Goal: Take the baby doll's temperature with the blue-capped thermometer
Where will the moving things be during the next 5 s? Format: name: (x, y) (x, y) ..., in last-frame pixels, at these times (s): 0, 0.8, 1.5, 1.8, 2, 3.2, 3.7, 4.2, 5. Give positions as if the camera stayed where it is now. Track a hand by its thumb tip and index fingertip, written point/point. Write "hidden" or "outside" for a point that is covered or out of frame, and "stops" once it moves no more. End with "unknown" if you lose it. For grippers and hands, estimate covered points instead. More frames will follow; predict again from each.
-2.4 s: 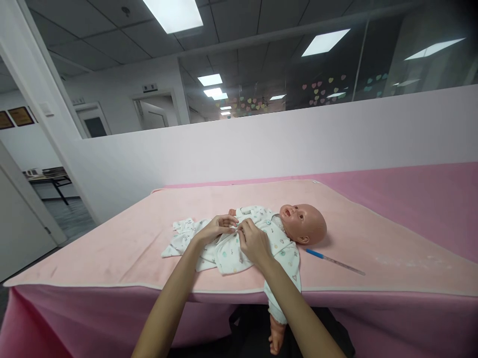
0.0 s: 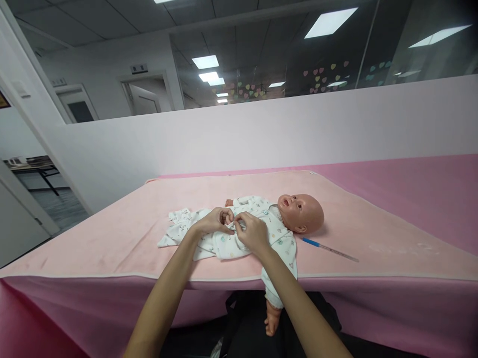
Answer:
blue-capped thermometer: (330, 250) (330, 250) (330, 250) (330, 250) (330, 250) (327, 248) (340, 218) (320, 207) (283, 188)
left hand: (235, 235)/(231, 224) (232, 235)/(233, 224) (228, 231)/(231, 222) (230, 229)/(232, 219) (233, 221)/(235, 218) stops
right hand: (238, 223)/(235, 224) (238, 224)/(235, 225) (235, 224)/(233, 225) (237, 220)/(234, 221) (240, 219)/(236, 220) (332, 248)/(329, 247) (356, 219)/(350, 230) unknown

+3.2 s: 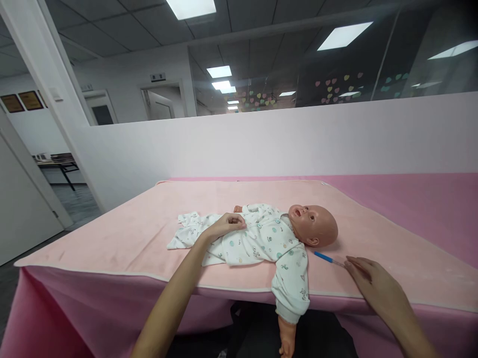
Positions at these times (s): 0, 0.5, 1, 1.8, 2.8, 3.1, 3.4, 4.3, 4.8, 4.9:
blue-capped thermometer: (342, 264) (360, 232) (340, 220) (302, 197) (287, 205) (288, 208) (286, 211) (286, 209) (286, 193) (282, 213)
left hand: (248, 227)/(246, 228) (247, 230)/(246, 228) (247, 228)/(245, 227) (248, 228)/(246, 227) (244, 222)/(236, 219) stops
right hand: (347, 264)/(344, 262) (377, 235)/(370, 246) unknown

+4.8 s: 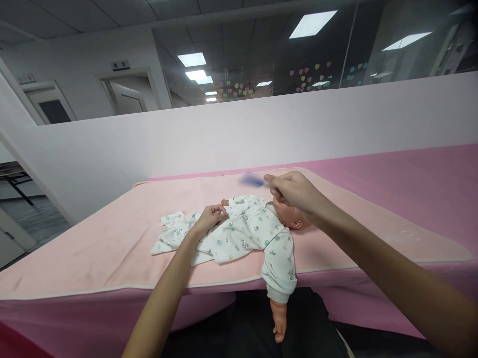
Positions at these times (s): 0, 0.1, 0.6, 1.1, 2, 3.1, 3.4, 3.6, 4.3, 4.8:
blue-capped thermometer: (266, 184) (263, 205) (264, 196) (264, 203) (304, 225) (327, 245) (313, 240) stops
left hand: (231, 216)/(225, 217) (231, 217)/(225, 217) (230, 217)/(225, 217) (231, 216)/(225, 217) (232, 217)/(226, 217) (232, 216)/(228, 217) (237, 208)/(238, 202) (266, 207)/(267, 203) (259, 211)/(264, 210) (261, 210)/(264, 211)
right hand: (266, 179)/(286, 195) (264, 180)/(286, 196) (271, 181)/(287, 199) (271, 180)/(288, 197) (306, 207)/(312, 220) (342, 234)/(345, 244) (328, 231)/(329, 239) (325, 227)/(329, 228) (265, 208)/(262, 202) (265, 215)/(260, 200)

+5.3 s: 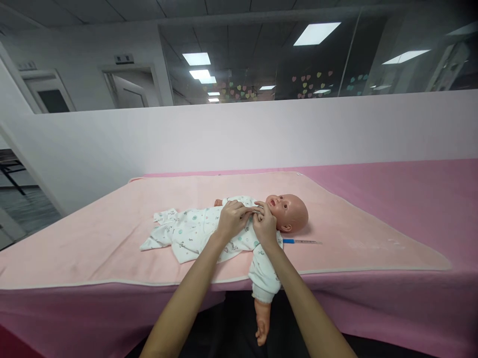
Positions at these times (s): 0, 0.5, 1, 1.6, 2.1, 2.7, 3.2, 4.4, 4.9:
left hand: (252, 211)/(253, 212) (250, 211)/(252, 212) (248, 213)/(250, 213) (249, 213)/(250, 214) (249, 211)/(251, 213) (247, 212)/(250, 212) (247, 213)/(251, 213) (240, 215)/(240, 219) (235, 222)/(236, 222)
right hand: (258, 214)/(254, 204) (256, 213)/(252, 206) (255, 214)/(249, 209) (255, 214)/(249, 210) (256, 214)/(250, 208) (254, 214)/(247, 208) (253, 213)/(249, 210) (260, 212)/(252, 208) (250, 217)/(241, 211)

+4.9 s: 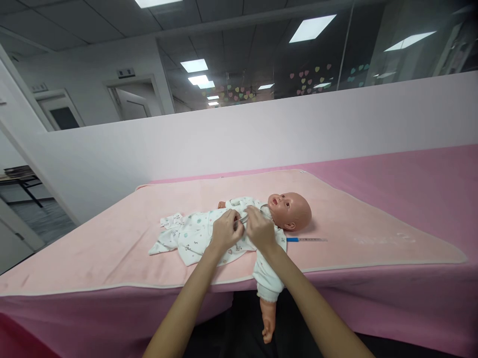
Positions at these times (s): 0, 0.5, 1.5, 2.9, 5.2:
left hand: (237, 223)/(239, 222) (236, 217)/(237, 219) (222, 229)/(223, 235) (222, 233)/(223, 234) (243, 202)/(242, 208)
right hand: (251, 218)/(243, 212) (242, 219)/(237, 215) (227, 237)/(221, 230) (229, 231)/(231, 236) (334, 244)/(322, 242)

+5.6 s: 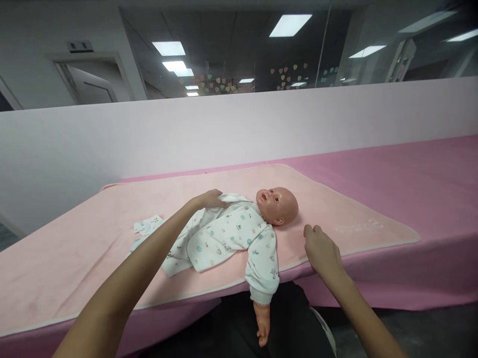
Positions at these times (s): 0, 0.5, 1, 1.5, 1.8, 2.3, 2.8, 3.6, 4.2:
blue-capped thermometer: (308, 255) (327, 276) (259, 206) (238, 196) hidden hidden hidden hidden hidden
left hand: (229, 208)/(227, 205) (229, 207)/(227, 206) (233, 199)/(228, 201) (233, 186)/(228, 194) (236, 183)/(235, 187) (240, 190)/(239, 189) (240, 196)/(245, 181) (218, 222)/(231, 217) (236, 198)/(229, 206)
right hand: (314, 239)/(308, 238) (306, 232)/(305, 235) (258, 179)/(253, 171) (242, 191)/(240, 180) (241, 206)/(229, 200) (225, 202)/(225, 196) (238, 204)/(236, 203) unknown

